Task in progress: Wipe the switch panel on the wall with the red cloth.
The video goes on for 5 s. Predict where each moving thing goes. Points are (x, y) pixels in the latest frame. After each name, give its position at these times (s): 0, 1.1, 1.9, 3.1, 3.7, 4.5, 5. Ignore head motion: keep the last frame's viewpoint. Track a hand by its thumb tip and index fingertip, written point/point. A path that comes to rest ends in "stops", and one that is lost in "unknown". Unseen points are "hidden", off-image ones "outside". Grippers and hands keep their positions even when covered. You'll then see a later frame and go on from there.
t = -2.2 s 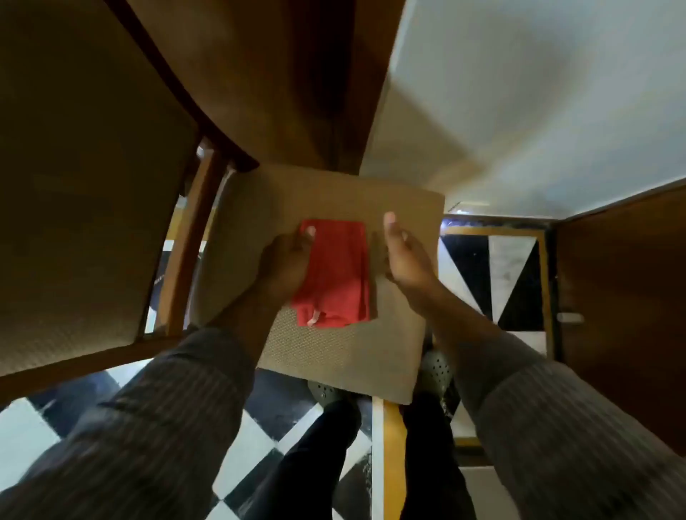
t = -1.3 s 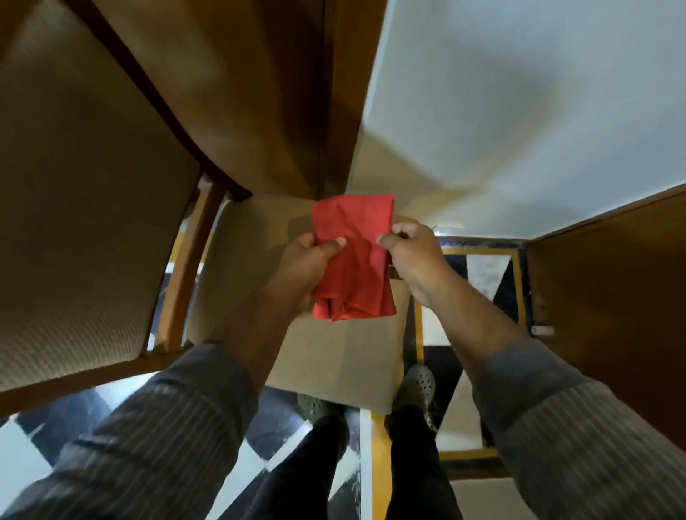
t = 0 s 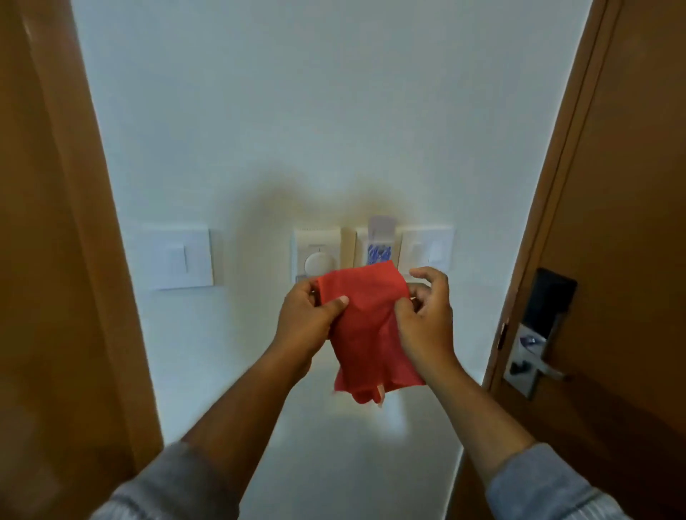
red cloth: (369, 327) (378, 266) (384, 268) (398, 271) (394, 266) (385, 266) (380, 271)
left hand: (343, 297)/(335, 283) (358, 187)/(339, 168) (344, 165)/(302, 105) (344, 166)/(305, 104) (345, 163)/(305, 103) (348, 173)/(314, 111) (347, 174)/(315, 111)
right hand: (402, 300)/(404, 272) (338, 274)/(349, 230) (359, 277)/(343, 256) (372, 278)/(368, 250) (366, 273)/(360, 243) (352, 274)/(347, 241) (347, 278)/(345, 246)

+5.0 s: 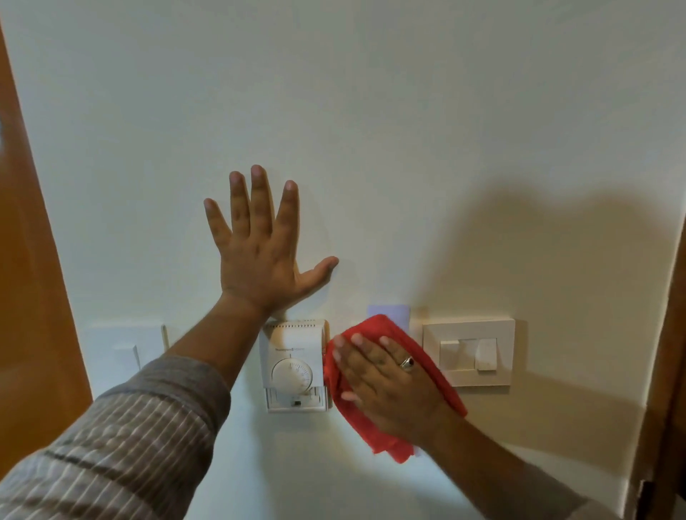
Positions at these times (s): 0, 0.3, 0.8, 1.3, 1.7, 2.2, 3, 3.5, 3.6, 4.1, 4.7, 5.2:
red cloth: (390, 384) (410, 379) (414, 382) (410, 379) (410, 390) (406, 390) (385, 399) (367, 393) (364, 393) (385, 399) (384, 406) (371, 418)
left hand: (333, 251)/(284, 178) (332, 251)/(284, 180) (331, 249)/(285, 179) (329, 249)/(285, 178) (329, 249)/(284, 178) (330, 249)/(285, 179) (329, 251)/(284, 180) (331, 250)/(284, 179) (331, 251)/(284, 181) (331, 251)/(286, 180) (329, 254)/(284, 185) (377, 423)/(383, 392)
right hand: (345, 388)/(336, 346) (372, 380)/(358, 344) (377, 388)/(363, 347) (367, 387)/(365, 335) (379, 390)/(367, 357) (369, 379)/(374, 338) (346, 401)/(334, 363) (341, 369)/(388, 337) (330, 373)/(362, 334) (349, 383)/(369, 342) (361, 386)/(382, 347) (370, 376)/(377, 335)

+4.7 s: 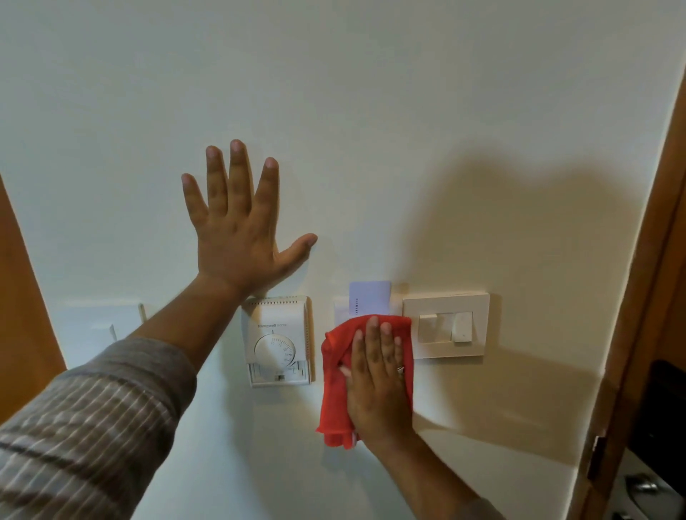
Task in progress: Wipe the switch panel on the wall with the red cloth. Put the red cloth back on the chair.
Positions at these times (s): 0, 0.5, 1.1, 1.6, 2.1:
red cloth: (366, 377) (352, 387) outside outside outside
left hand: (311, 230)/(263, 158) (357, 391)/(364, 363) outside outside outside
right hand: (343, 359)/(363, 322) (351, 348)/(358, 309) outside outside outside

